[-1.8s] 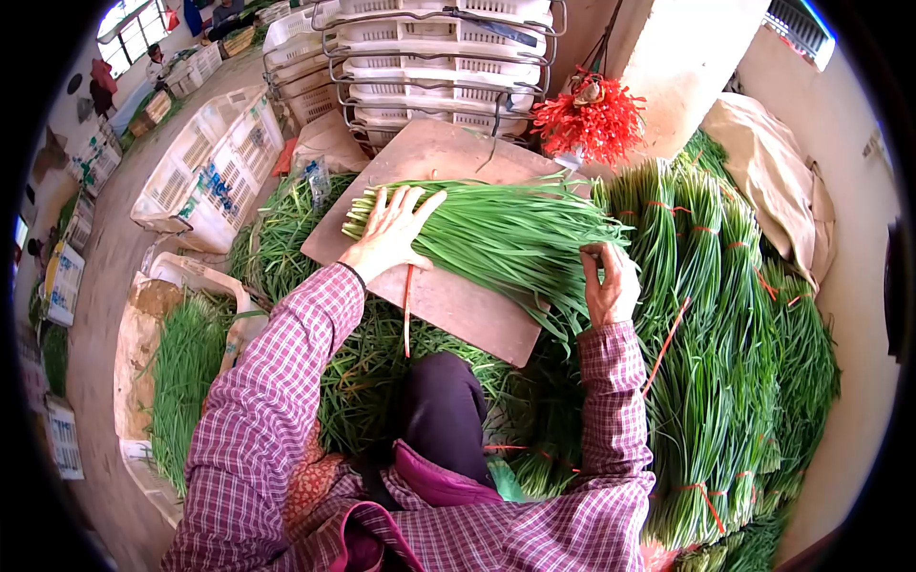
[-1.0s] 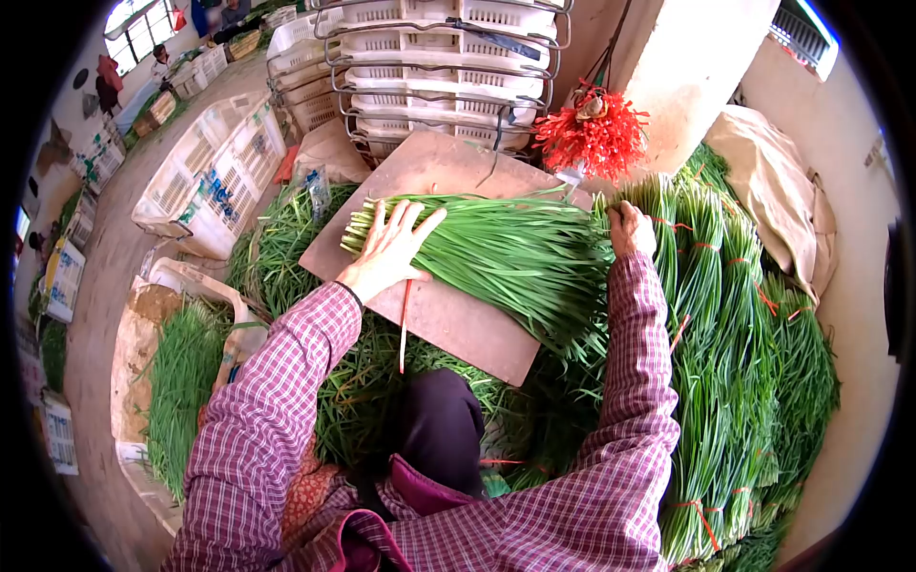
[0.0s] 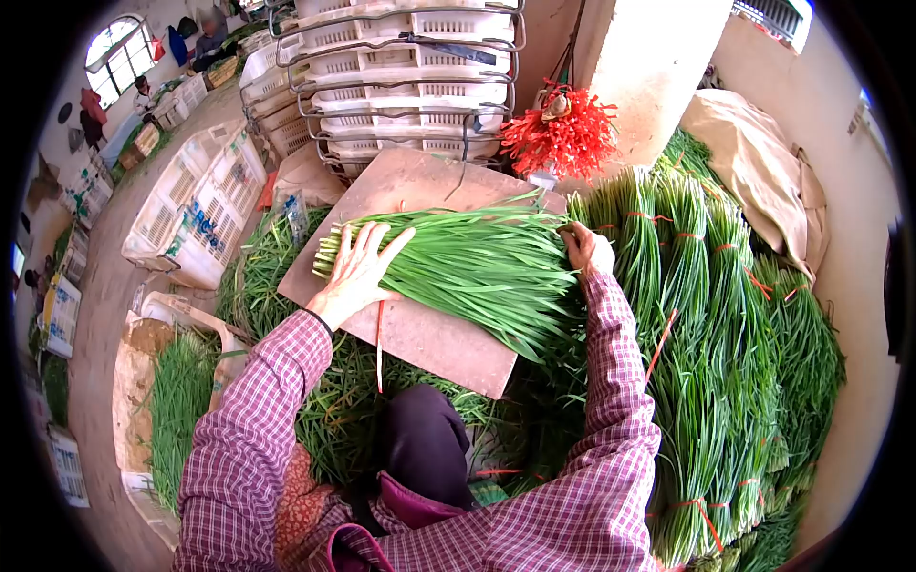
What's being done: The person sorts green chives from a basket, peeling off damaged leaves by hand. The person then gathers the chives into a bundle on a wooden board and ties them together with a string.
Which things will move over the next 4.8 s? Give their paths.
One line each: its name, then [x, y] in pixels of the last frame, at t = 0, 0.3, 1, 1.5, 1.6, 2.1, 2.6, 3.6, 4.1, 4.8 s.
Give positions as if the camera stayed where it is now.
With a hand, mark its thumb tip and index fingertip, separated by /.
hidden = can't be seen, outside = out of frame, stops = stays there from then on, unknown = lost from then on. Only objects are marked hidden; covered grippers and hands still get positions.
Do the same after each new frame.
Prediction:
left hand: [391, 297]/[409, 227] [391, 297]/[410, 228] [392, 298]/[405, 227] [396, 304]/[387, 218] [382, 304]/[363, 215] [168, 433]/[153, 415] [186, 537]/[163, 543] [194, 526]/[183, 517] [189, 519]/[179, 512] [166, 508]/[157, 494]
right hand: [561, 233]/[562, 228] [545, 231]/[554, 224] [605, 244]/[598, 245] [390, 279]/[401, 210] [390, 272]/[401, 205] [398, 283]/[403, 217] [427, 286]/[435, 233] [232, 410]/[213, 380] [158, 486]/[138, 466] [179, 505]/[156, 491]

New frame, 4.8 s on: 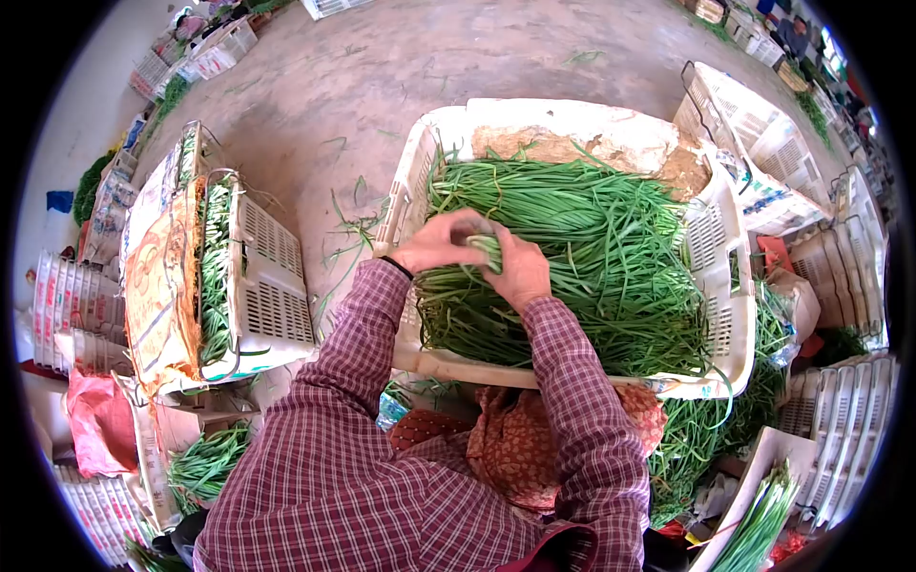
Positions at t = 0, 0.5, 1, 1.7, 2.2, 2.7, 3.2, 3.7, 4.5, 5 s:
handful of green chives: [487, 253] [504, 240] [483, 257] [574, 227] [762, 392] outside [704, 562] [713, 537] [717, 499] [704, 501]
left hand: [486, 264]/[490, 224] [482, 268]/[480, 231] [472, 246]/[479, 240] [483, 298]/[493, 256] [471, 301]/[489, 255] [729, 554]/[728, 512] outside/[694, 557] [670, 561]/[677, 547] [669, 529]/[702, 493] [658, 525]/[687, 499]
right hand: [485, 267]/[494, 221] [497, 254]/[510, 231] [474, 274]/[486, 230] [556, 213]/[571, 194] [849, 415]/[856, 399] unknown

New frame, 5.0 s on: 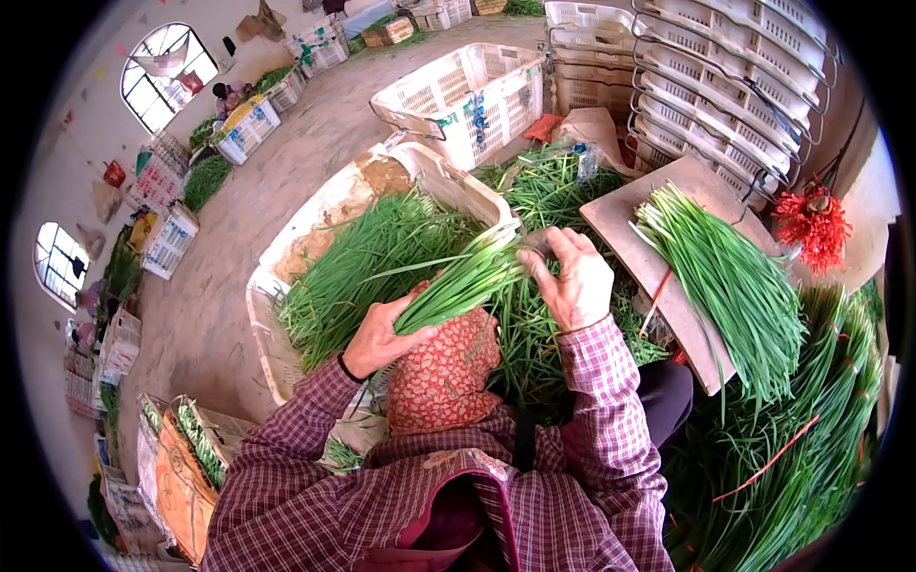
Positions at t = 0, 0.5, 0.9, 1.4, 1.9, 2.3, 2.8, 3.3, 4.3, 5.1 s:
handful of green chives: [455, 286] [430, 282] [432, 280] [438, 287] [427, 282] [433, 286] [413, 280] [425, 282] [404, 272] [421, 276]
left hand: [434, 331]/[437, 299] [407, 329]/[408, 297] [406, 326]/[404, 300] [414, 331]/[414, 303] [399, 327]/[397, 303] [410, 329]/[408, 303] [397, 327]/[402, 315] [413, 332]/[414, 322] [395, 330]/[399, 318] [420, 328]/[425, 316]
right hand: [524, 255]/[539, 241] [685, 240]/[689, 247] [533, 268]/[555, 246] [491, 277]/[502, 259] [558, 257]/[572, 245] [481, 281]/[488, 271] [555, 257]/[574, 239] [472, 272]/[488, 274] [657, 226]/[653, 235] [479, 270]/[483, 269]

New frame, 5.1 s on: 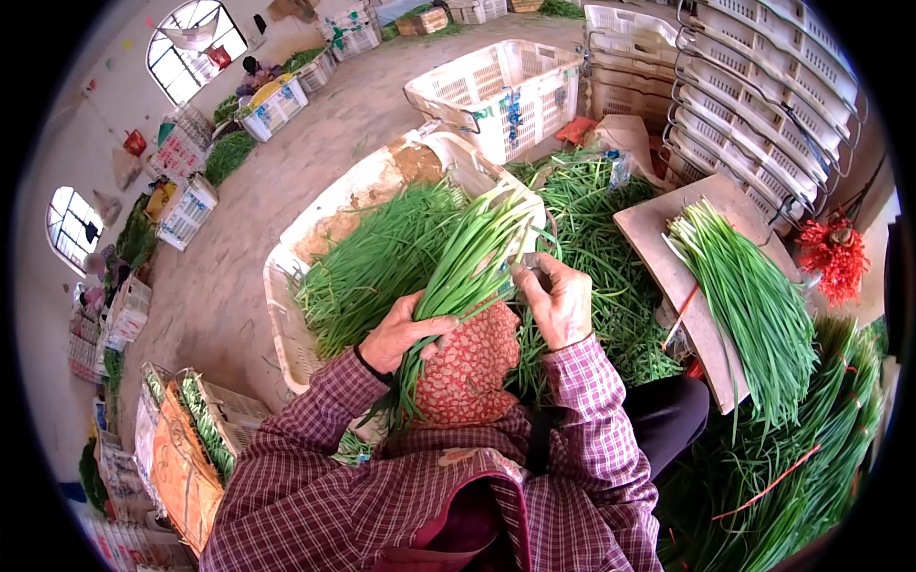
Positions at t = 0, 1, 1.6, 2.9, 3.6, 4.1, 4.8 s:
handful of green chives: [461, 269] [554, 256] [552, 301] [536, 180] [579, 218] [568, 193] [551, 171]
left hand: [456, 323]/[460, 311] [549, 346]/[536, 259] [540, 195]/[573, 189] [529, 37]/[532, 34] [557, 49]/[563, 52] [528, 37]/[531, 44] [424, 29]/[437, 42]
right hand: [522, 269]/[524, 267] [531, 261]/[543, 238] [547, 295]/[525, 285] [664, 218]/[675, 189] [594, 202]/[621, 152] [555, 286]/[574, 297] [517, 431]/[525, 391]

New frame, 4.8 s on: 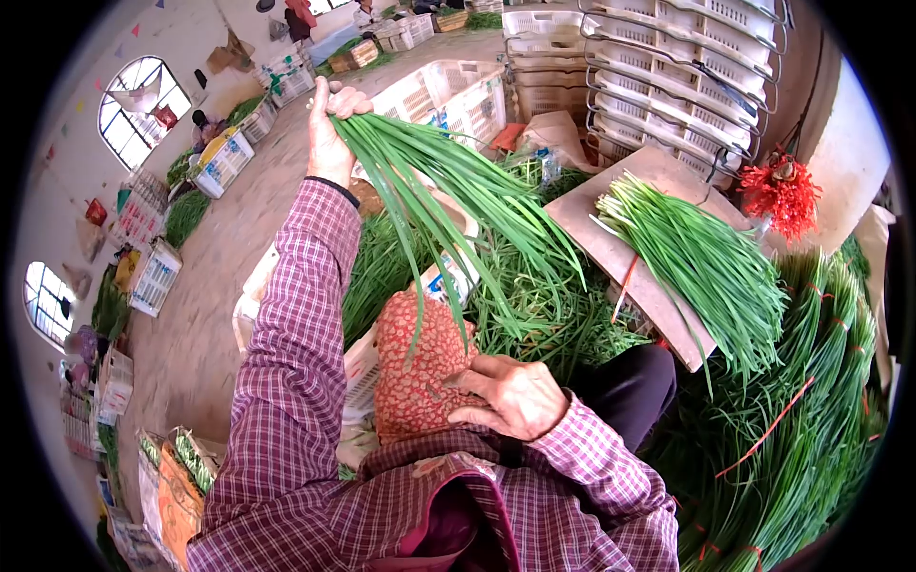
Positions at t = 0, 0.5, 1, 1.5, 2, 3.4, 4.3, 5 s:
handful of green chives: [451, 179] [499, 222] [735, 232] [714, 179] [699, 215] hidden hidden hidden
left hand: [320, 79]/[332, 87] [454, 89]/[464, 104] [570, 49]/[581, 70] [640, 264]/[669, 211] [645, 250]/[680, 184] [642, 189]/[608, 181] [622, 156]/[615, 154] [627, 182]/[623, 180]
right hand: [456, 418]/[458, 381] [502, 287]/[583, 178] [755, 251]/[758, 216] [717, 195]/[726, 177] [668, 218]/[664, 202] [656, 241]/[680, 201] stops

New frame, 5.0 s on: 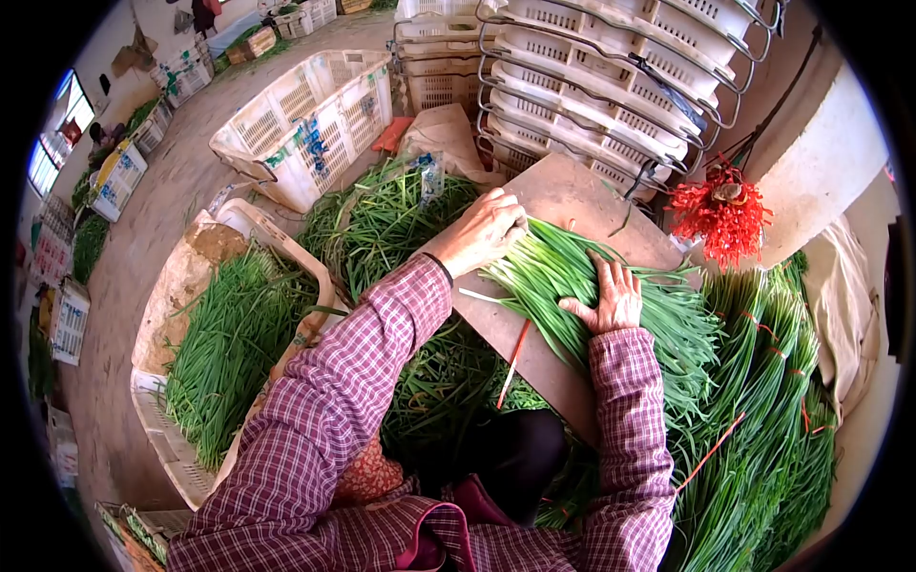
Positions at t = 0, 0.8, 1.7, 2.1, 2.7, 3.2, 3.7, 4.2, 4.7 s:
single chive stalk: hidden hidden hidden hidden hidden hidden [487, 278] [663, 45] [618, 277]
left hand: [521, 231]/[517, 227] [495, 276]/[474, 250] [500, 276]/[491, 261] [447, 208]/[445, 217] [524, 271]/[579, 236] [492, 302]/[494, 287] [423, 240]/[420, 241] outside [573, 234]/[572, 226]

